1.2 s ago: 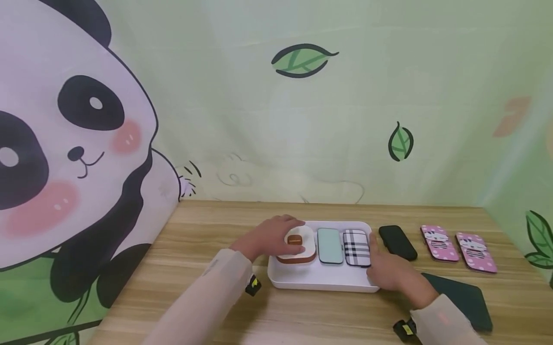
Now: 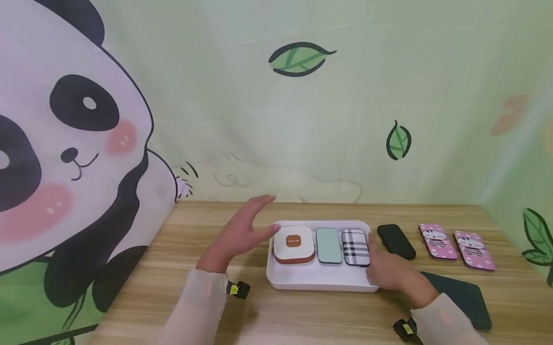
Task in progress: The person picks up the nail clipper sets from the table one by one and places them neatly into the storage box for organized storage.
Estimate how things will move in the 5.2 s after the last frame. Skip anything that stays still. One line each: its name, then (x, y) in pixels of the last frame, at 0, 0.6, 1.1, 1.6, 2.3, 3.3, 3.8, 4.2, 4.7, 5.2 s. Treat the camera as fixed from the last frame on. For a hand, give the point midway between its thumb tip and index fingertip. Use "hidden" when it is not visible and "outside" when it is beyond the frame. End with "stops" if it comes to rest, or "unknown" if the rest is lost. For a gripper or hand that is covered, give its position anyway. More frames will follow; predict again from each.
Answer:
left hand: (275, 208) (288, 209) (289, 219) (291, 218) (288, 221) (289, 226) (286, 219) (284, 211) (281, 213) (277, 223)
right hand: (360, 244) (359, 244) (359, 243) (360, 239) (356, 207) (354, 229) (353, 225) stops

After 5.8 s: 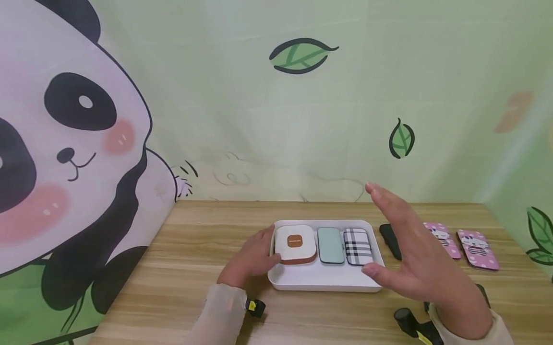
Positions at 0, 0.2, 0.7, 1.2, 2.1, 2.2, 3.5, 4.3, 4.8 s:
dark green rectangular case: (482, 291) (482, 291) (482, 291) (482, 291) (482, 291) (482, 291) (482, 291) (445, 298) (417, 272)
right hand: (358, 224) (358, 225) (356, 225) (350, 223) (371, 219) (376, 222) (426, 280) (429, 286) (408, 265)

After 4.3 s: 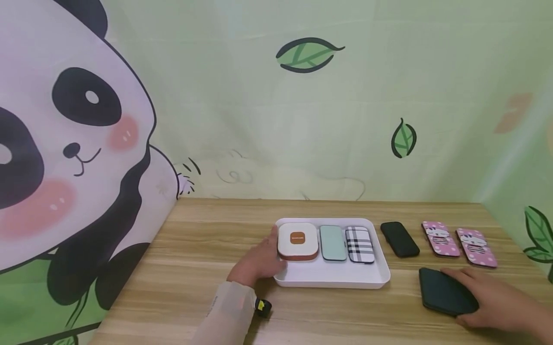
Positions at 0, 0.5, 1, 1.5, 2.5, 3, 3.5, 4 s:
dark green rectangular case: (450, 292) (428, 267) (388, 244) (356, 236) (310, 236) (299, 239) stops
right hand: (429, 284) (410, 262) (375, 242) (347, 233) (306, 233) (296, 236) (292, 235) (292, 234)

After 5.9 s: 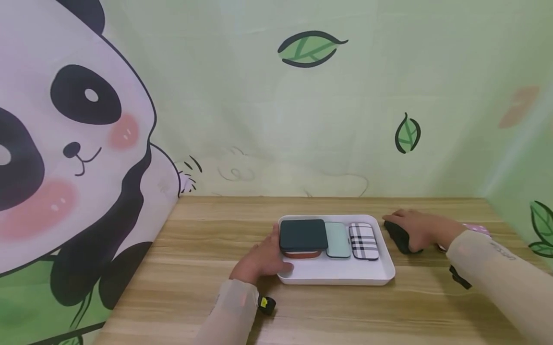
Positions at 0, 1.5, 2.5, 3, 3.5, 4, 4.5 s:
small black case: (399, 236) (399, 237) (398, 225) (376, 225) (346, 235) (339, 238) (338, 238)
right hand: (384, 227) (384, 235) (380, 223) (360, 221) (333, 230) (326, 233) (324, 234)

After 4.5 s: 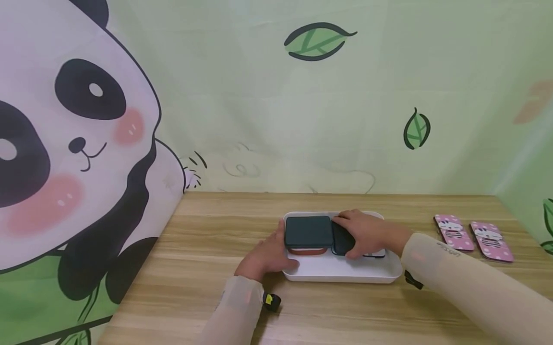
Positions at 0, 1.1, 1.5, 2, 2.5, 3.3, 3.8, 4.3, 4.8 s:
right hand: (330, 232) (330, 231) (341, 223) (366, 216) (399, 221) (428, 234) (427, 232) (427, 233) (419, 226)

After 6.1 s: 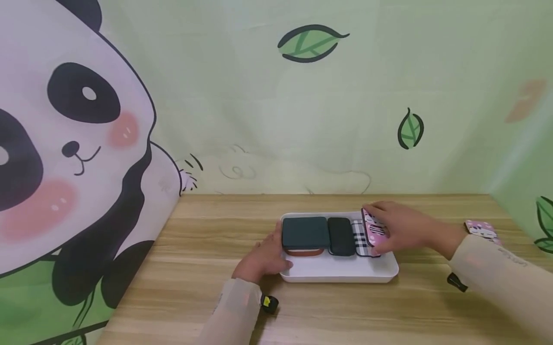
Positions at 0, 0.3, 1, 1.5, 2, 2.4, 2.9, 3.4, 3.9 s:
pink cartoon-print case: (375, 229) (367, 234) stops
right hand: (356, 224) (347, 228) (347, 231) (348, 234) (346, 233) (345, 233) (346, 233) (346, 234) (349, 229)

